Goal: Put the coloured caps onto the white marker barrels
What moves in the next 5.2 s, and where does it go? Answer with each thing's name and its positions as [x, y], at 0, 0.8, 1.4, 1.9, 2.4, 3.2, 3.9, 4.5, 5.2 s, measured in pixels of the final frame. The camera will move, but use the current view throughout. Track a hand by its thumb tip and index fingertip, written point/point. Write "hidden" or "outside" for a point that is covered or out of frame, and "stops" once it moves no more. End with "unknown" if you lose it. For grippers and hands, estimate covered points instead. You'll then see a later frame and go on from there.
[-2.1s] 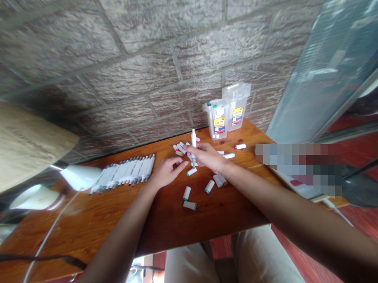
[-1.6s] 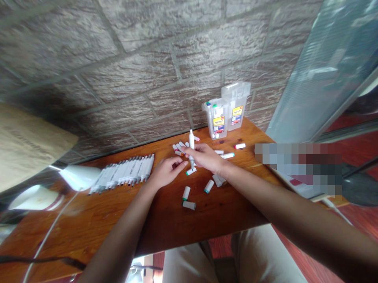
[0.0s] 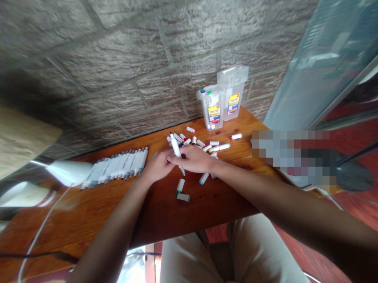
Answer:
white uncapped marker barrel: [177, 153] [177, 154] [177, 153] [178, 154] [177, 154] [177, 155] [176, 157] [175, 159] [175, 161]
right hand: [169, 159]/[175, 165] [169, 160]/[174, 166] [168, 161]/[173, 165] [168, 160]/[172, 165] [169, 159]/[175, 165] [169, 161]/[175, 167] [168, 163]/[172, 168] [168, 167]/[174, 170] [168, 170]/[175, 173]

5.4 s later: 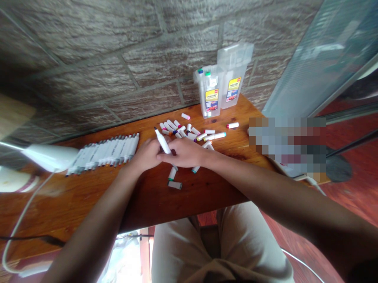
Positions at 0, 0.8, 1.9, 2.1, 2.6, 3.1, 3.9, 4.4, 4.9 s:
white uncapped marker barrel: [167, 149] [165, 155] [165, 155] [165, 156] [165, 158] [165, 163] [164, 153] [171, 142] [169, 144]
left hand: [166, 152]/[168, 151] [169, 152]/[171, 149] [169, 153]/[171, 149] [169, 153]/[171, 150] [170, 154]/[171, 150] [172, 154]/[170, 150] [170, 154]/[171, 151] [172, 147]/[173, 151] [172, 149]/[172, 150]
right hand: [159, 158]/[167, 160] [160, 165]/[165, 165] [160, 165]/[166, 165] [160, 165]/[165, 165] [161, 167]/[168, 166] [163, 172]/[169, 170] [158, 165]/[168, 166] [156, 145]/[169, 148] [152, 150]/[168, 151]

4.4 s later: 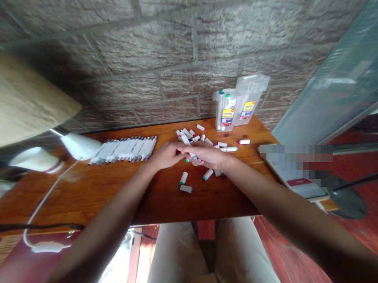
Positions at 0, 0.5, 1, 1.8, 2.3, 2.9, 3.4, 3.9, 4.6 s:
right hand: [176, 148]/[186, 153] [173, 152]/[185, 155] [174, 152]/[185, 156] [175, 150]/[179, 156] [174, 149]/[180, 155] [173, 152]/[179, 158] [173, 153]/[179, 159] [171, 156]/[179, 161] [171, 157]/[179, 162]

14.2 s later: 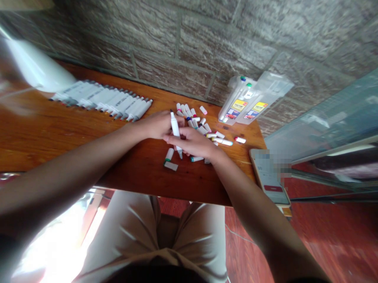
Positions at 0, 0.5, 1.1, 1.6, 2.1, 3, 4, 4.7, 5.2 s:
right hand: [162, 138]/[170, 146] [161, 139]/[171, 147] [162, 140]/[171, 147] [161, 142]/[171, 148] stops

